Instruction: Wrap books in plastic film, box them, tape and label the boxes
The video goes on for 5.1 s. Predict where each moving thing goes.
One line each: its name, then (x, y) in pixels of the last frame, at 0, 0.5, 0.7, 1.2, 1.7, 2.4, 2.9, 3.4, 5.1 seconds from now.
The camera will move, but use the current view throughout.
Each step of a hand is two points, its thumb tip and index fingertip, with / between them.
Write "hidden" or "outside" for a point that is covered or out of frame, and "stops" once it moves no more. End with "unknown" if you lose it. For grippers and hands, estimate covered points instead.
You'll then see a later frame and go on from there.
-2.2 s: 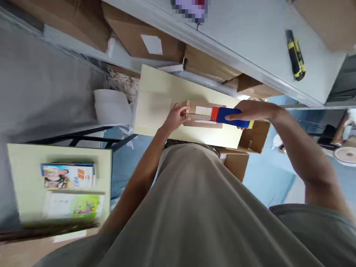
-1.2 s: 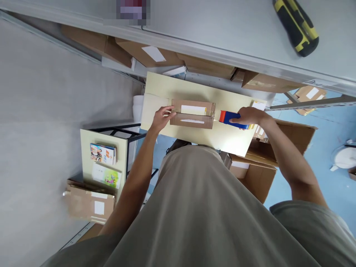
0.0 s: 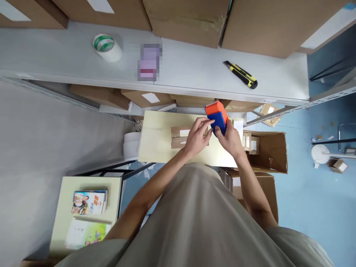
small cardboard box: (186, 136) (191, 135) (191, 135) (185, 128) (176, 129) stops
blue and orange tape dispenser: (217, 118) (213, 132) (215, 132) (212, 125) (202, 140) (209, 159) (213, 160) (214, 155) (205, 147)
left hand: (212, 129)/(218, 121) (177, 139)/(175, 143) (178, 137)/(176, 142) (170, 135)/(170, 135) (163, 145)/(161, 139) (197, 162)/(197, 156) (202, 163)/(202, 164) (195, 155)/(193, 156) (185, 138)/(184, 141)
right hand: (215, 126)/(220, 124) (210, 133)/(215, 138) (213, 133)/(217, 137) (210, 126)/(212, 131) (198, 143)/(201, 146) (208, 167)/(210, 159) (214, 169)/(214, 160) (216, 161)/(217, 152) (205, 153)/(205, 148)

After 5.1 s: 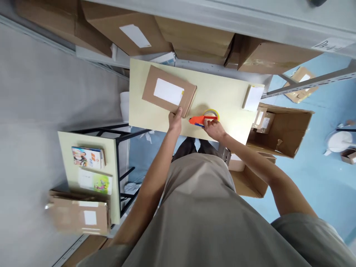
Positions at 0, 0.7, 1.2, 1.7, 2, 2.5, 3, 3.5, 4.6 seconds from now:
small cardboard box: (169, 92) (171, 94) (172, 95) (169, 96) (162, 102) (164, 102) (165, 102) (169, 102) (159, 102)
blue and orange tape dispenser: (204, 119) (219, 111) (215, 108) (201, 108) (178, 122) (214, 115) (195, 118) (222, 106) (198, 83)
left hand: (179, 104)/(179, 108) (177, 108)/(170, 108) (175, 113)/(168, 107) (169, 109)/(153, 92) (182, 94)/(160, 82) (186, 104)/(173, 82) (190, 115)/(188, 97) (188, 116)/(190, 107) (190, 113)/(188, 91)
right hand: (203, 127)/(204, 120) (216, 119)/(218, 111) (217, 115)/(217, 108) (203, 115)/(200, 107) (179, 128)/(175, 125) (213, 122)/(212, 115) (199, 123)/(195, 118) (218, 115)/(219, 107) (193, 89)/(202, 86)

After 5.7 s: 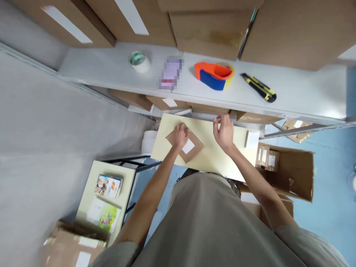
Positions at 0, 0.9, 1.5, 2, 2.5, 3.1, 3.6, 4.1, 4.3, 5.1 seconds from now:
small cardboard box: (186, 144) (205, 145) (204, 148) (204, 150) (208, 136) stops
white adhesive label: (252, 139) (252, 139) (252, 139) (252, 139) (252, 139) (252, 139) (252, 139) (257, 150) (256, 153) (238, 149)
left hand: (188, 130)/(186, 123) (189, 145)/(187, 146) (195, 148)/(193, 150) (193, 151)/(191, 152) (194, 148)/(194, 142) (204, 143)/(208, 133) (225, 147)/(232, 140) (242, 153)/(247, 143) (241, 155)/(245, 146) (223, 151)/(220, 152)
right hand: (214, 118)/(214, 112) (226, 142)/(217, 143) (216, 148)/(218, 143) (219, 148)/(219, 151) (221, 151)/(222, 142) (246, 143)/(250, 132) (248, 138)/(249, 130) (259, 157)/(253, 158) (257, 162)/(253, 164) (243, 142)/(242, 141)

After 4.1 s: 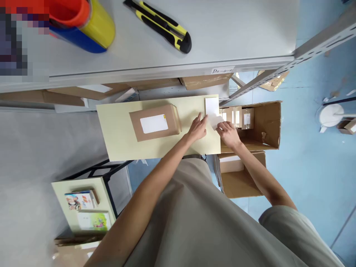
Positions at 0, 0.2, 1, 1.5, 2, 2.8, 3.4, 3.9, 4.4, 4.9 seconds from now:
white adhesive label: (216, 122) (217, 125) (174, 138) (150, 148) (114, 170) (97, 159) (76, 171) (78, 160) (95, 155) (117, 153)
label backing paper: hidden hidden hidden hidden hidden (89, 161) (48, 147) (15, 136) hidden hidden
left hand: (202, 129)/(207, 116) (203, 131)/(207, 118) (161, 143)/(164, 143) (146, 151)/(149, 152) (131, 160)/(135, 161) (112, 155)/(114, 155) unknown
right hand: (219, 129)/(216, 131) (219, 134)/(216, 136) (181, 125)/(187, 121) (159, 128)/(166, 123) (117, 169)/(132, 162) (106, 160)/(117, 157) (90, 168)/(108, 166) (95, 162)/(113, 161) (112, 155)/(124, 156) (138, 147)/(151, 146)

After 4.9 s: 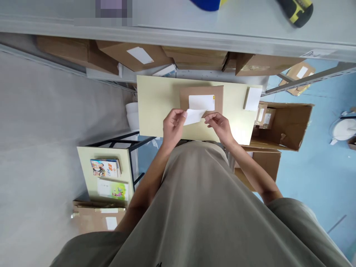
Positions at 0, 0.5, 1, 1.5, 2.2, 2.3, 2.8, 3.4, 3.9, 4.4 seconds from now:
white adhesive label: (194, 116) (196, 115) (200, 111) (202, 103) stops
left hand: (186, 111)/(186, 115) (181, 108)/(182, 113) (189, 105)/(186, 110) (189, 99)/(190, 102) stops
right hand: (204, 116)/(206, 119) (207, 115)/(209, 120) (211, 109)/(213, 114) (214, 103)/(213, 105) (214, 103)/(213, 105) (214, 103)/(212, 106) (212, 104)/(211, 97) (199, 109)/(197, 101) (193, 110)/(190, 102) (195, 106)/(191, 97)

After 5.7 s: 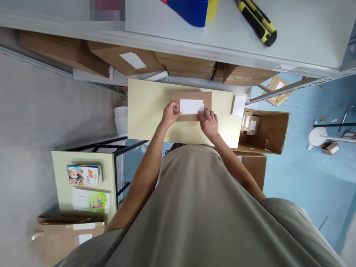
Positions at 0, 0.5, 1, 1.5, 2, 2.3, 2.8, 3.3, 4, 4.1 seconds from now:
small cardboard box: (191, 105) (191, 107) (196, 124) (196, 131) (223, 145) (255, 147) (266, 141) (280, 129) (267, 125) (267, 125)
white adhesive label: (192, 107) (191, 106) (195, 112) (200, 120) (239, 131) (259, 136) (272, 135) hidden hidden hidden
left hand: (180, 114)/(178, 108) (178, 125)/(172, 114) (178, 124)/(175, 122) (180, 134)/(177, 130) (206, 144)/(200, 137) (242, 148)/(235, 142) (260, 136)/(258, 132) (279, 121)/(280, 117) (223, 140)/(225, 132) (215, 142)/(216, 132)
right hand: (203, 119)/(198, 112) (207, 122)/(207, 118) (216, 122)/(213, 124) (217, 141)/(214, 134) (244, 156)/(238, 149) (272, 158)/(265, 154) (276, 154)/(271, 152) (276, 139)/(272, 138) (269, 126)/(258, 124) (259, 122)/(249, 120)

